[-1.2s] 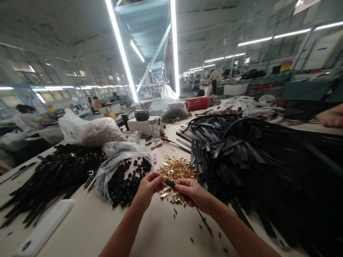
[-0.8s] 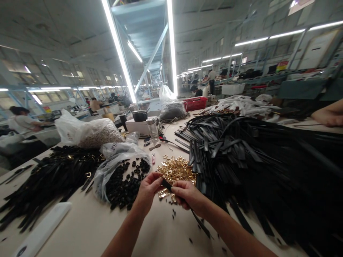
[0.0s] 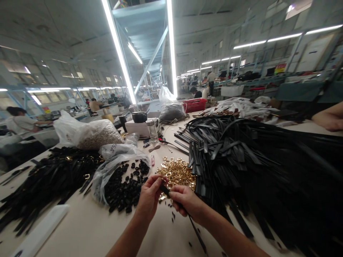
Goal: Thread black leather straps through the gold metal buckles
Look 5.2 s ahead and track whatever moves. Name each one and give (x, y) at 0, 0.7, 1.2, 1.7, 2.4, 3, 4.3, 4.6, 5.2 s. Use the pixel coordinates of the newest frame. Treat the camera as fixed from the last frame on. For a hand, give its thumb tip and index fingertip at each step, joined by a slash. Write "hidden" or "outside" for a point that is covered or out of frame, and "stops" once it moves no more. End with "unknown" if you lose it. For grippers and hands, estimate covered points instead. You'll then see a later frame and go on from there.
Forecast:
black leather strap: (177, 202) (179, 198) (181, 189) (175, 187) (177, 192) (178, 191) (175, 192) (174, 189) (171, 195)
gold metal buckle: (161, 182) (167, 184) (171, 185) (160, 182) (168, 189) (168, 188) (169, 190) (170, 189) (171, 195)
left hand: (161, 179)/(161, 177) (161, 180)/(161, 174) (170, 187)/(169, 183) (161, 181)/(160, 178) (168, 188)/(167, 189) (169, 190)/(163, 190) (169, 191)/(166, 189) (170, 190)/(168, 189) (169, 192)/(167, 192)
right hand: (168, 190)/(172, 196) (170, 185)/(172, 192) (173, 187)/(173, 192) (176, 190)/(176, 194) (172, 192)/(171, 198) (171, 193)/(171, 198) (171, 194)/(173, 198) (172, 189)/(177, 195) (171, 190)/(175, 196)

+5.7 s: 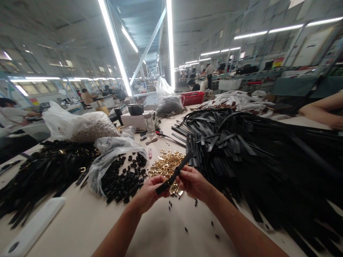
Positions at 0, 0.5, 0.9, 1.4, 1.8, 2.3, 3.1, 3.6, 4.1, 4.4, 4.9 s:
black leather strap: (174, 176) (171, 169) (172, 161) (173, 161) (169, 165) (169, 167) (165, 170) (166, 171) (166, 172) (167, 174) (167, 175)
gold metal buckle: (168, 183) (168, 176) (171, 174) (175, 174) (172, 177) hidden hidden hidden hidden hidden hidden
small black keeper loop: hidden hidden hidden (141, 181) (149, 180) (167, 179) (163, 176) (166, 177) (166, 179) stops
left hand: (169, 184)/(167, 186) (168, 179)/(168, 178) (174, 180)/(174, 181) (139, 185)/(140, 186) (148, 184)/(148, 185) (167, 179)/(165, 177) (162, 174)/(161, 173) (164, 178)/(164, 174) (165, 179)/(166, 176) (169, 183)/(168, 179) (170, 181)/(169, 182)
right hand: (178, 171)/(175, 174) (167, 180)/(165, 177) (171, 173)/(166, 175) (174, 170)/(174, 175) (171, 175)/(171, 179) (169, 176)/(170, 180) (168, 181)/(168, 184) (169, 182)/(169, 186) (171, 182)/(171, 186) (170, 184)/(170, 188) (166, 182)/(166, 189)

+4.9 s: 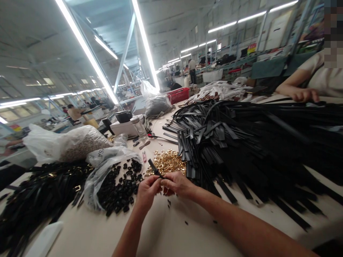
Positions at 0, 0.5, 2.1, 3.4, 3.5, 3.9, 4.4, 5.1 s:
black leather strap: (160, 175) (155, 174) (151, 184) (44, 204) hidden hidden hidden hidden
left hand: (163, 180)/(163, 181) (148, 172)/(151, 171) (157, 182)/(158, 181) (66, 172)/(63, 177) (49, 178)/(47, 180) (99, 177)/(97, 173) (153, 184)/(151, 174) (155, 185)/(156, 176)

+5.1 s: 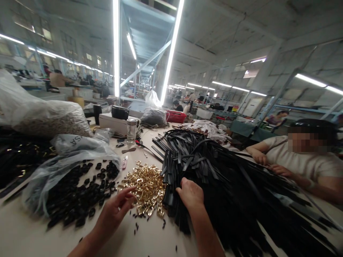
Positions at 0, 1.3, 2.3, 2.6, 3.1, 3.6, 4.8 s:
black leather strap: (183, 183) (144, 201) (145, 203) (146, 205) (159, 190) (147, 202) (156, 191)
left hand: (132, 201)/(135, 190) (133, 195)/(130, 194) (136, 198)/(136, 192) (139, 205)/(141, 202) (133, 204)/(134, 216) (134, 197)/(133, 204) (109, 189)/(111, 188)
right hand: (181, 189)/(182, 188) (139, 206)/(139, 202) (141, 203)/(142, 205) (143, 204)/(146, 208) (154, 192)/(156, 195) (144, 203)/(144, 203) (156, 192)/(154, 194)

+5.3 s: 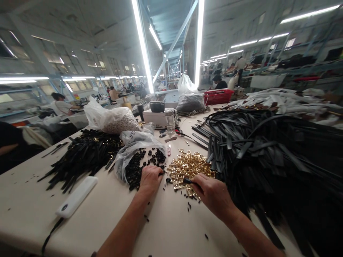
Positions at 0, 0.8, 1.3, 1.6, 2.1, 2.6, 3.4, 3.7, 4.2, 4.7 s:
black leather strap: (193, 183) (188, 184) (190, 186) (190, 190) (195, 177) (195, 176) (196, 177) (196, 176) (191, 181) (195, 184)
gold metal buckle: hidden hidden hidden hidden hidden hidden (179, 189) (180, 185) (184, 182) (186, 187)
small black keeper loop: (162, 172) (180, 180) (184, 184) hidden hidden hidden hidden hidden hidden hidden
left hand: (161, 175)/(164, 174) (181, 180)/(178, 178) (184, 183)/(183, 182) (188, 188)/(184, 187) (169, 168)/(168, 170) (167, 181)/(170, 180) (178, 192)/(179, 192) (182, 185)/(180, 184) (184, 182)/(181, 179) (188, 189)/(187, 188)
right hand: (193, 182)/(195, 186) (189, 183)/(192, 188) (187, 187)/(187, 179) (182, 192)/(183, 175) (195, 179)/(195, 182) (196, 177)/(194, 180) (195, 179)/(195, 181) (196, 177)/(194, 180) (186, 183)/(187, 185) (189, 181)/(191, 187)

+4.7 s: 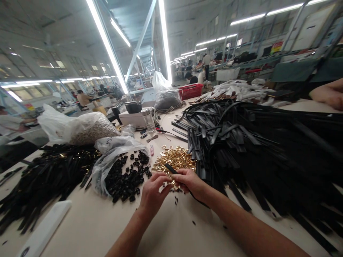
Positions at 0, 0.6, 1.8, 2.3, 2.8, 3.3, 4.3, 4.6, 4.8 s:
black leather strap: (177, 177) (175, 174) (174, 174) (174, 178) (174, 177) (174, 177) (171, 183) (172, 183) (173, 181)
gold metal buckle: (170, 182) (162, 175) (159, 172) (160, 173) (162, 174) (163, 174) (166, 180) (168, 179) (169, 178)
left hand: (171, 184)/(171, 183) (163, 176)/(163, 178) (157, 172)/(157, 172) (158, 171)/(157, 172) (160, 173)/(159, 175) (160, 174)/(160, 174) (166, 179)/(163, 176) (167, 179)/(164, 178) (167, 180)/(166, 179)
right hand: (171, 176)/(175, 181) (172, 171)/(172, 177) (173, 174)/(172, 179) (171, 178)/(167, 180) (170, 179)/(168, 183) (170, 178)/(168, 182) (166, 186)/(170, 193) (166, 184)/(173, 192) (168, 181)/(174, 192)

